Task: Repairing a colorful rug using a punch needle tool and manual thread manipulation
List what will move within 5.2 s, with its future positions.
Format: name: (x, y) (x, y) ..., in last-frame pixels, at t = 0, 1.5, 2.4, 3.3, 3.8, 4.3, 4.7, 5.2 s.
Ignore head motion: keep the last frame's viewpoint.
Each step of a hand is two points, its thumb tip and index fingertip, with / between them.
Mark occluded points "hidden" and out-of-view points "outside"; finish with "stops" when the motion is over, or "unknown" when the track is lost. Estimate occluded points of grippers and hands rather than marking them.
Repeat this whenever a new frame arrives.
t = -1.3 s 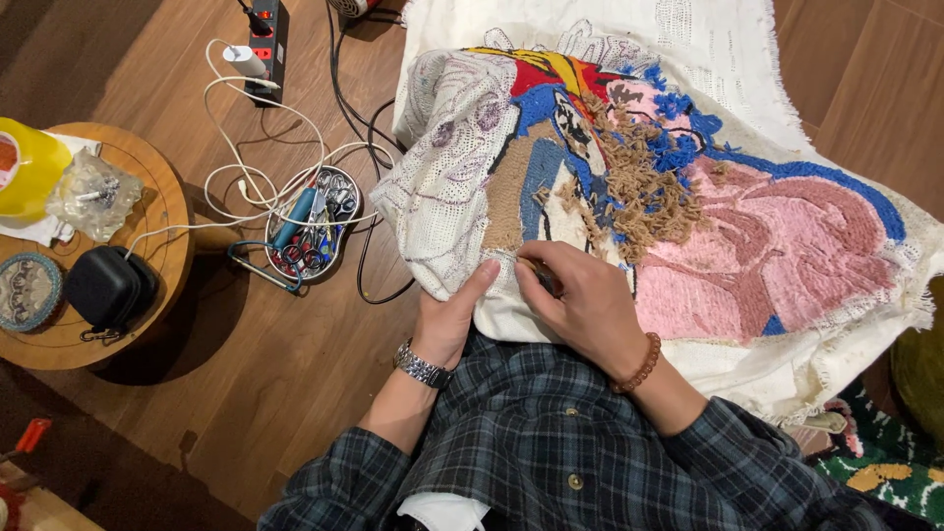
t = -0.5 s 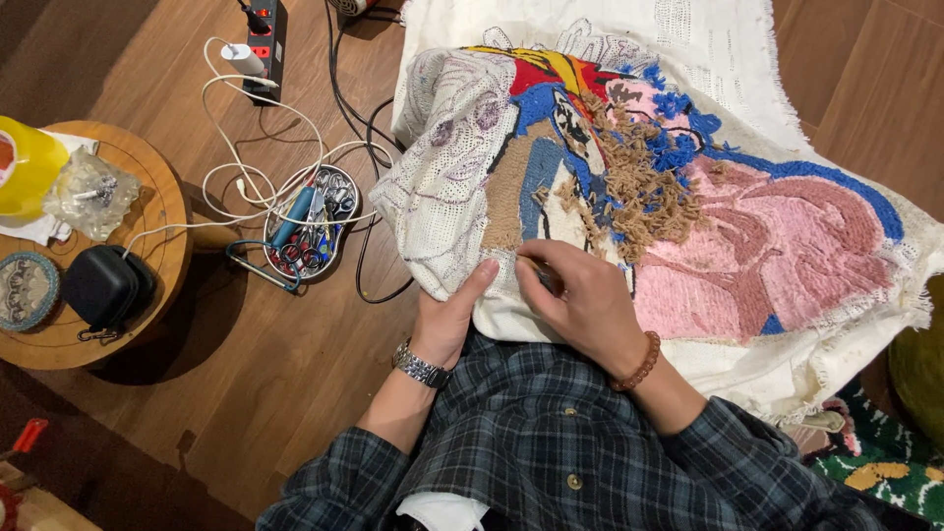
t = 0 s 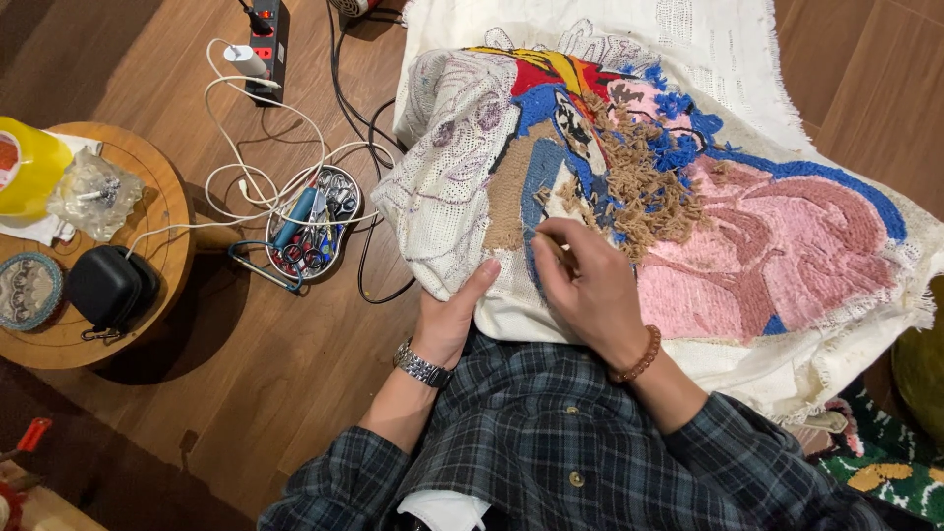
wooden-handled needle tool: (559, 252) (548, 273) (548, 274) stops
right hand: (540, 240)/(532, 230) (523, 261)/(520, 252) (523, 261)/(519, 255) (521, 260)/(516, 255) (520, 261)/(516, 256) stops

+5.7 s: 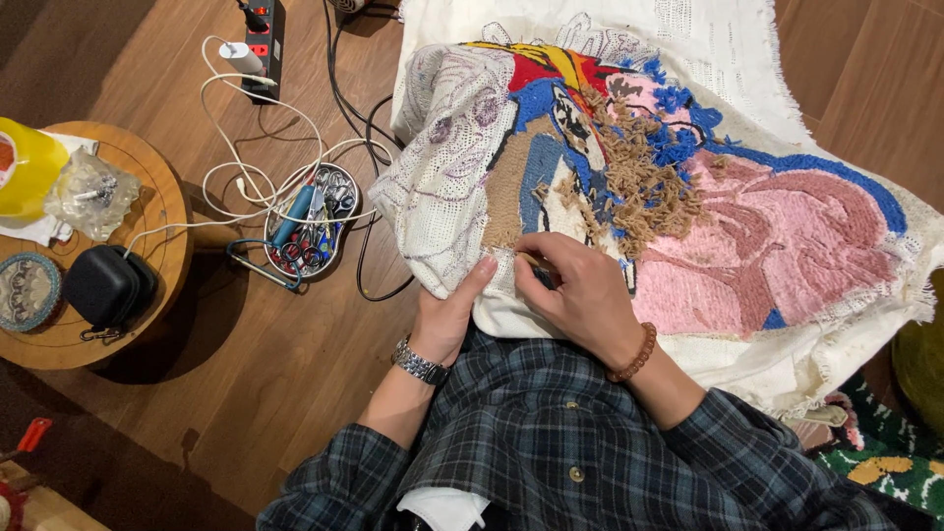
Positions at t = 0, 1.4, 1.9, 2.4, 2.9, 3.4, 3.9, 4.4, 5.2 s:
wooden-handled needle tool: (540, 268) (620, 245) (650, 239) (657, 247) (628, 266) stops
left hand: (505, 258)/(470, 230) (496, 258)/(470, 229) (466, 242)/(455, 224) (448, 240)/(429, 234) (459, 246)/(448, 221) (492, 248)/(491, 244) (485, 249)/(482, 249) (477, 250)/(475, 246) (540, 223)/(540, 225)
right hand: (515, 259)/(513, 251) (600, 232)/(597, 204) (582, 234)/(576, 221) (589, 234)/(582, 215) (588, 236)/(579, 217) (591, 241)/(582, 220) (587, 240)/(581, 221) (590, 241)/(582, 223) (592, 239)/(586, 215)

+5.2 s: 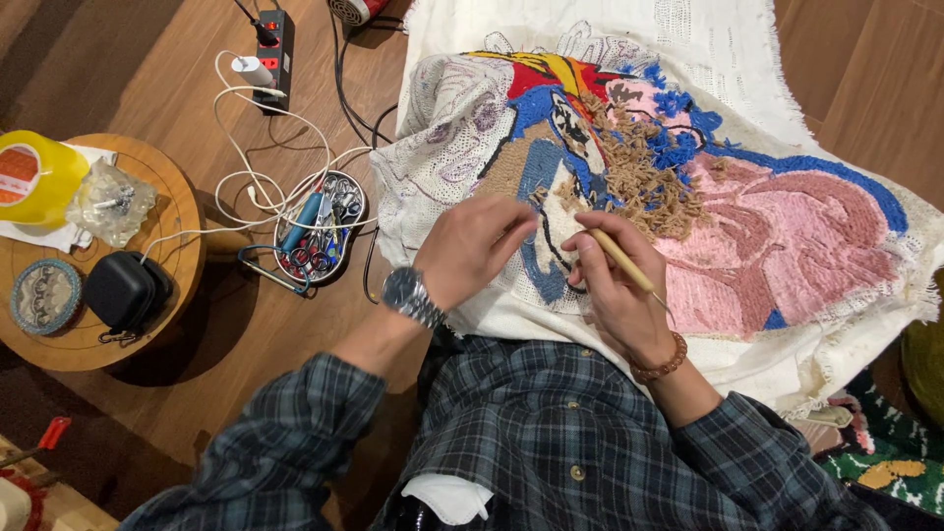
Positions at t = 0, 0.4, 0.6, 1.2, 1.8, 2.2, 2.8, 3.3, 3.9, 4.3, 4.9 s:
wooden-handled needle tool: (624, 261) (624, 248) (596, 274) (515, 259) (513, 258) (514, 260) (517, 259) (517, 258) (540, 266) (549, 273) (549, 276)
left hand: (533, 223)/(534, 225) (522, 204)/(530, 158) (511, 260)/(499, 204) (506, 289)/(491, 203) (507, 290)/(491, 202) (506, 289)/(491, 202) (507, 289)/(490, 201) (507, 288)/(491, 201) (481, 252)/(481, 246) (483, 250)/(481, 245) (477, 254)/(474, 249)
right hand: (584, 238)/(579, 215) (615, 240)/(605, 196) (609, 234)/(582, 208) (517, 270)/(502, 259) (514, 266)/(503, 254) (515, 267)/(502, 255) (517, 263)/(506, 251) (517, 262)/(506, 249) (527, 261)/(514, 249) (538, 266)/(523, 252) (532, 271)/(522, 257)

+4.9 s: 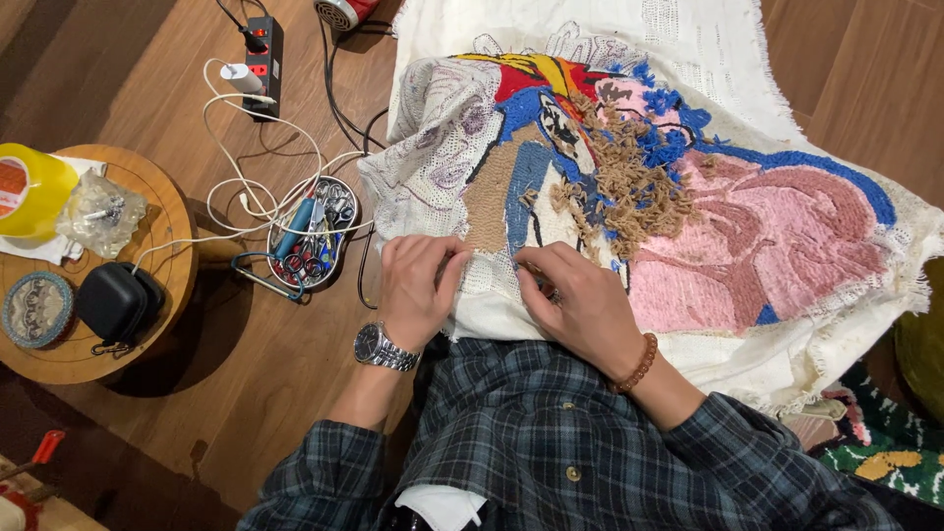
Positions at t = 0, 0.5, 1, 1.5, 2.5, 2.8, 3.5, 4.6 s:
left hand: (468, 256)/(465, 252) (456, 264)/(454, 260) (469, 276)/(468, 272) (473, 271)/(477, 262) (472, 269)/(475, 262) (474, 267)/(473, 261) (476, 265)/(474, 264) (472, 254)/(469, 251)

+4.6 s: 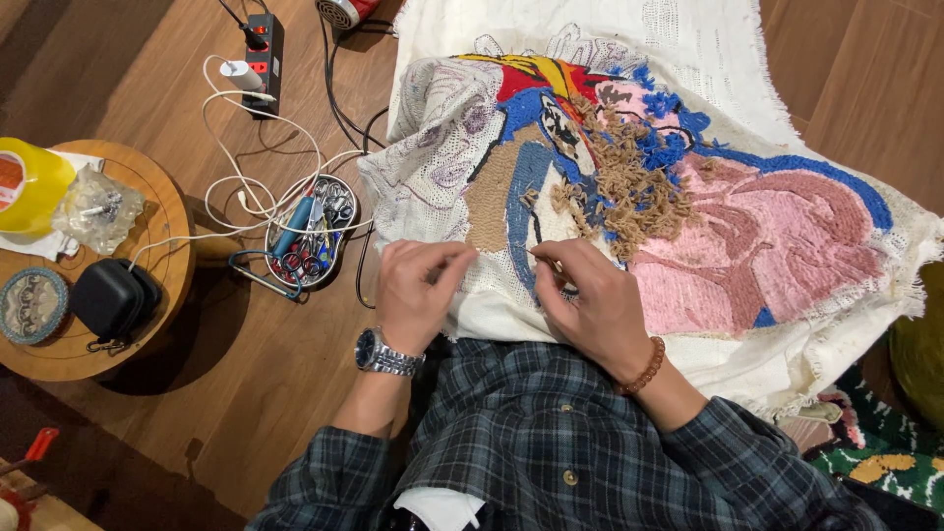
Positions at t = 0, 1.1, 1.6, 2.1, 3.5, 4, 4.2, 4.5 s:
wooden-handled needle tool: (559, 274) (560, 273) (565, 271) (561, 270) (565, 264) (513, 261) (509, 259) (499, 252)
left hand: (475, 255)/(471, 253) (449, 212)/(453, 232) (506, 193)/(514, 185) (429, 186)/(400, 156) (501, 281)/(481, 208) (502, 289)/(481, 198) stops
right hand: (541, 266)/(532, 256) (541, 267)/(533, 256) (550, 263)/(538, 256) (545, 265)/(534, 256) (556, 268)/(550, 248) (520, 275)/(508, 261) (518, 274)/(503, 260) (518, 269)/(500, 251)

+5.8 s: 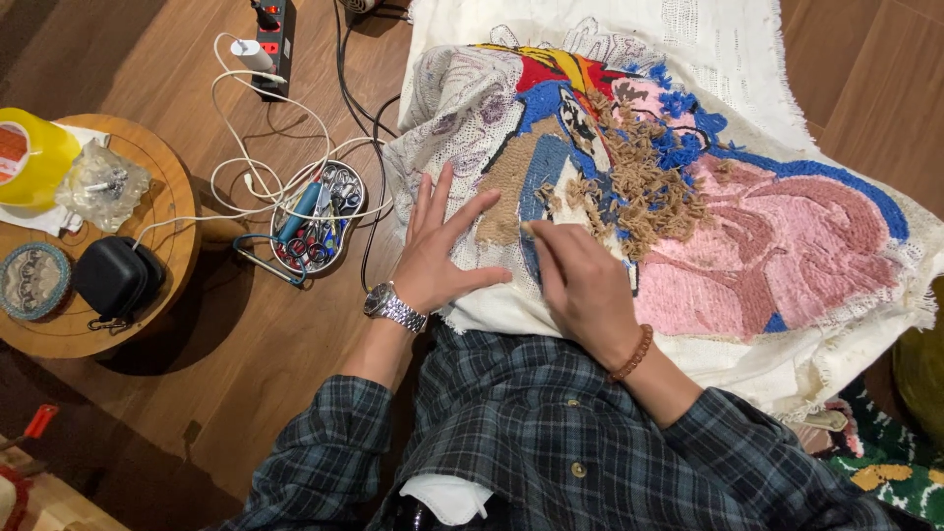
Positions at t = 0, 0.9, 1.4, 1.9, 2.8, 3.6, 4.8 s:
wooden-handled needle tool: (529, 230) (535, 241) (513, 249) (506, 244) (501, 242) (503, 249) (530, 257)
left hand: (512, 281)/(495, 189) (487, 243)/(484, 237) (455, 242)/(454, 242) (474, 251)/(468, 235) (472, 252)/(467, 238) (466, 256)/(463, 255) (478, 249)/(474, 237)
right hand: (541, 241)/(526, 227) (540, 251)/(532, 235) (525, 262)/(514, 249) (523, 255)/(511, 243) (517, 255)/(507, 244) (519, 261)/(506, 250) (531, 258)/(522, 249)

